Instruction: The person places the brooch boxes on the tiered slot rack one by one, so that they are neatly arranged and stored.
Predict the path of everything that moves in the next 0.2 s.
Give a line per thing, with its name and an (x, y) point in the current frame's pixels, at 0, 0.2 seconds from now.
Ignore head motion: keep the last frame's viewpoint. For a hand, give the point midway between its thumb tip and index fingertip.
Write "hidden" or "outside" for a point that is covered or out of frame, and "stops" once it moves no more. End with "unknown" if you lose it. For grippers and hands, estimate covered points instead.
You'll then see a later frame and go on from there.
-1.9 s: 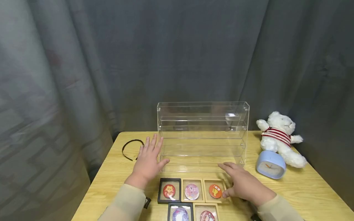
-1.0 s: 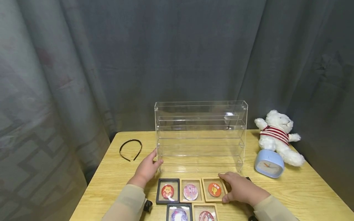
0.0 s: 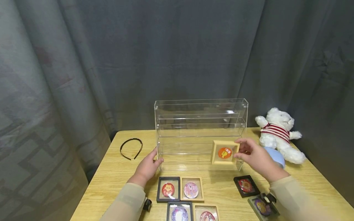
wooden box with orange brooch: (225, 153) (233, 127)
right hand: (237, 150) (247, 126)

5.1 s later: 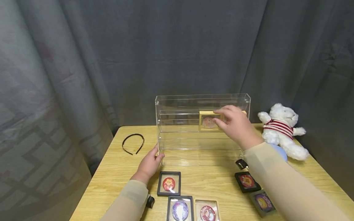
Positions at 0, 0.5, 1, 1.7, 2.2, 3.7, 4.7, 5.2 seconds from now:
black box with red lion brooch: (169, 184) (169, 184) (170, 183) (174, 162) (186, 108) (188, 121) stops
black box with purple brooch: (180, 210) (180, 210) (180, 210) (180, 210) (180, 210) (180, 210) (180, 197) (205, 148)
right hand: (216, 117) (182, 170) (179, 185) (184, 157) (198, 106) (188, 172) (189, 195) (220, 148)

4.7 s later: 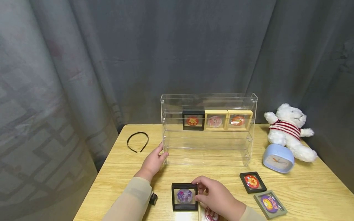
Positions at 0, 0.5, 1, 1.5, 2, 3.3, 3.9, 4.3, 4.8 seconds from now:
black box with purple brooch: (185, 196) (211, 148) (238, 125) (239, 134) (241, 138) stops
wooden box with dark red and white brooch: (210, 215) (210, 215) (210, 215) (210, 215) (210, 215) (219, 145) (215, 127) (216, 134) (215, 139)
right hand: (194, 194) (226, 148) (253, 121) (253, 130) (238, 151) (229, 143) (225, 124) (226, 130) (231, 132)

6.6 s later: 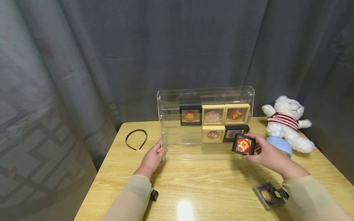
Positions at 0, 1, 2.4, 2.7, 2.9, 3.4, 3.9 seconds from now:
small black box with red and yellow brooch: (244, 145) (239, 144) (232, 153) stops
gray box with purple and yellow brooch: (267, 195) (267, 195) hidden (267, 195) (262, 185) (237, 145) hidden

